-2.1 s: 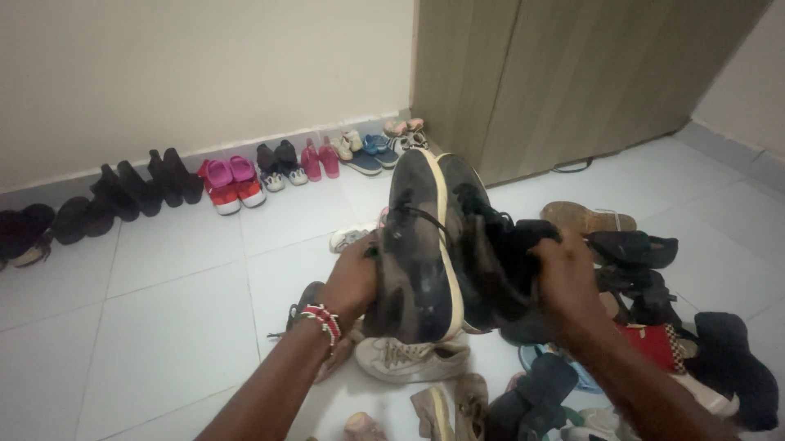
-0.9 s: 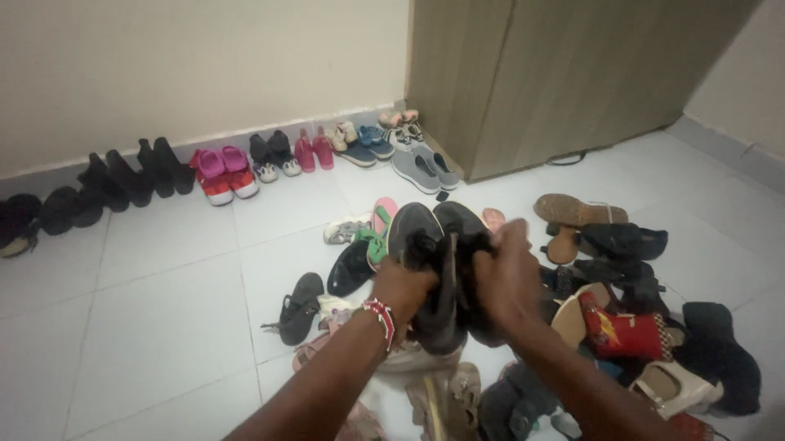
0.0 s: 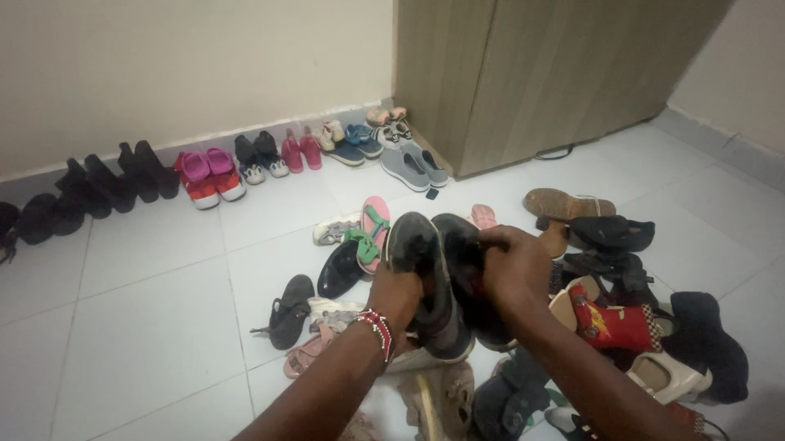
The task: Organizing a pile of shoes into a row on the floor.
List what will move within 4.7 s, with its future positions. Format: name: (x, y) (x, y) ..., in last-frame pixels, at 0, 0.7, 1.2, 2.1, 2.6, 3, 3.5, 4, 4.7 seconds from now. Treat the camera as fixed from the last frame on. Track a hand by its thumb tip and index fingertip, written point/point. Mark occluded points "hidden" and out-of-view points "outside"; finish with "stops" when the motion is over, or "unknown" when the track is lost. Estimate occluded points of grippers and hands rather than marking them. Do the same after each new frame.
black high-top sneaker with cream sole: (424, 282) (424, 269) (404, 277) (425, 282) (421, 306) (409, 308) (419, 321) (407, 311) (426, 318)
black high-top sneaker with cream sole: (473, 277) (494, 246) (447, 249) (472, 252) (454, 249) (429, 239) (427, 245) (416, 232) (447, 241)
left hand: (422, 268)/(429, 268) (401, 260)/(403, 256) (408, 283)/(387, 260) (456, 267)/(420, 253) (444, 299)/(437, 295) (439, 320)/(416, 304) (409, 258)/(398, 269) (360, 258)/(354, 261) (412, 263)/(381, 250)
right hand: (493, 246)/(478, 237) (535, 228)/(520, 211) (458, 250)/(459, 231) (481, 250)/(488, 254) (465, 262)/(470, 260) (453, 263)/(458, 260) (454, 267)/(460, 261) (453, 254)/(450, 252) (467, 255)/(468, 257)

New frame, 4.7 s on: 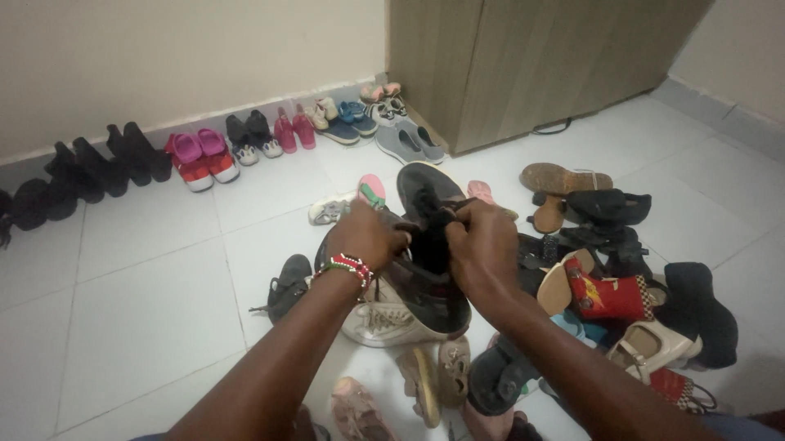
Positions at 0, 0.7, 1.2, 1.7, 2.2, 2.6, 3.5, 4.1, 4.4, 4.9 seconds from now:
black high-top sneaker with cream sole: (415, 289) (413, 294) (407, 291) (412, 294) (398, 302) (410, 296) (376, 266) (370, 270) (363, 279) (383, 256)
black high-top sneaker with cream sole: (434, 211) (421, 213) (421, 213) (418, 214) (400, 224) (423, 217) (405, 220) (432, 245) (427, 267) (450, 262)
left hand: (401, 235)/(370, 223) (378, 234)/(383, 228) (379, 231)/(386, 241) (389, 242)/(384, 239) (363, 235)/(354, 246) (388, 214)/(363, 221) (418, 207)/(423, 236) (400, 251)/(384, 245) (400, 262)/(384, 253) (417, 263)/(408, 255)
right hand: (454, 224)/(456, 226) (447, 232)/(449, 229) (453, 227)/(453, 228) (450, 230)/(453, 230) (440, 233)/(438, 233) (445, 234)/(447, 232) (420, 230)/(415, 224) (473, 231)/(466, 218) (449, 252)/(438, 225) (444, 305)/(444, 263)

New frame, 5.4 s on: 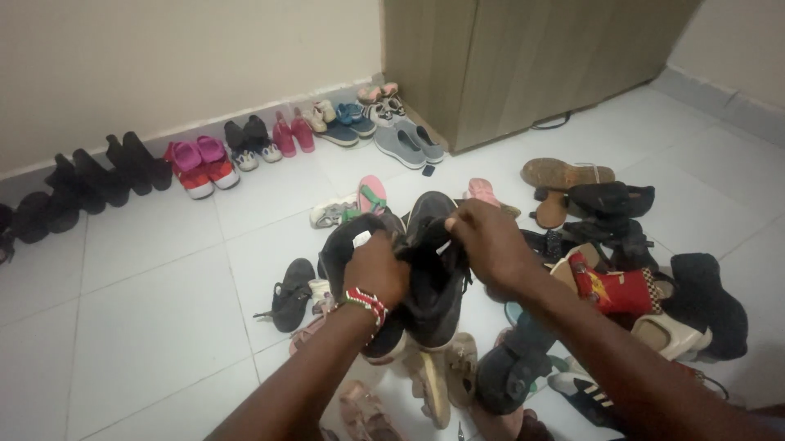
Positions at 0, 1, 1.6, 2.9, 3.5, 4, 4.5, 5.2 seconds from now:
black high-top sneaker with cream sole: (368, 279) (369, 272) (370, 267) (404, 259) (377, 279) (368, 270) (380, 262) (368, 267)
black high-top sneaker with cream sole: (435, 269) (434, 280) (436, 273) (475, 272) (445, 276) (428, 246) (439, 244) (418, 232)
left hand: (397, 262)/(387, 252) (399, 269)/(396, 263) (399, 264)/(398, 261) (431, 267)/(428, 253) (410, 268)/(403, 263) (408, 250)/(398, 258) (419, 244)/(423, 250) (387, 202)/(416, 231)
right hand: (449, 220)/(449, 237) (439, 240)/(460, 239) (445, 238)/(445, 241) (499, 202)/(507, 219) (450, 227)/(453, 216) (406, 243)/(415, 260) (407, 229)/(399, 268) (400, 259)/(417, 253)

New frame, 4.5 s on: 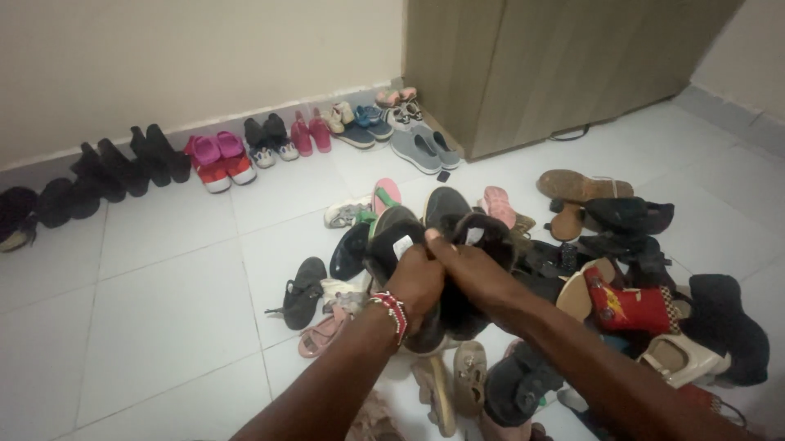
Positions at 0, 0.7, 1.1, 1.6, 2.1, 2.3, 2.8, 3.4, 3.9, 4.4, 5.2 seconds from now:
black high-top sneaker with cream sole: (400, 267) (389, 271) (388, 257) (395, 268) (378, 262) (370, 254) (322, 249) (260, 247) (274, 249) (266, 249) (308, 232)
black high-top sneaker with cream sole: (464, 252) (441, 239) (446, 228) (456, 240) (442, 233) (433, 224) (388, 213) (327, 202) (340, 206) (326, 207) (366, 195)
left hand: (441, 251)/(444, 258) (413, 208)/(439, 238) (453, 203)/(450, 231) (465, 215)/(456, 243) (453, 211)/(440, 236) (442, 207)/(429, 232) (394, 196)/(380, 224) (336, 188)/(319, 203) (340, 196)/(332, 224) (328, 198)/(325, 224) (357, 197)/(354, 214)
right hand: (433, 236)/(421, 274) (422, 265)/(439, 260) (434, 252)/(443, 245) (431, 252)/(434, 243) (420, 248)/(431, 245) (407, 243)/(422, 243) (357, 234)/(373, 229) (302, 226)/(321, 225) (309, 226)/(333, 223) (304, 230)/(327, 229) (344, 210)/(358, 216)

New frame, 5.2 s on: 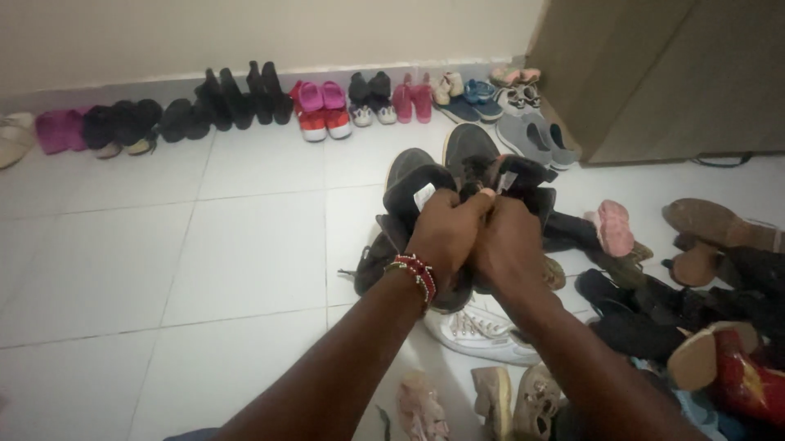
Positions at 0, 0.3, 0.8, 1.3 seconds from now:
black high-top sneaker with cream sole: (417, 218) (444, 207) (441, 191) (422, 180)
black high-top sneaker with cream sole: (497, 191) (524, 191) (505, 182) (485, 174)
left hand: (490, 191)/(473, 209) (514, 186)/(496, 208) (494, 184)/(482, 200) (472, 185)/(466, 192)
right hand: (467, 203)/(477, 213) (490, 205)/(497, 215) (471, 212)/(478, 206) (447, 212)/(454, 210)

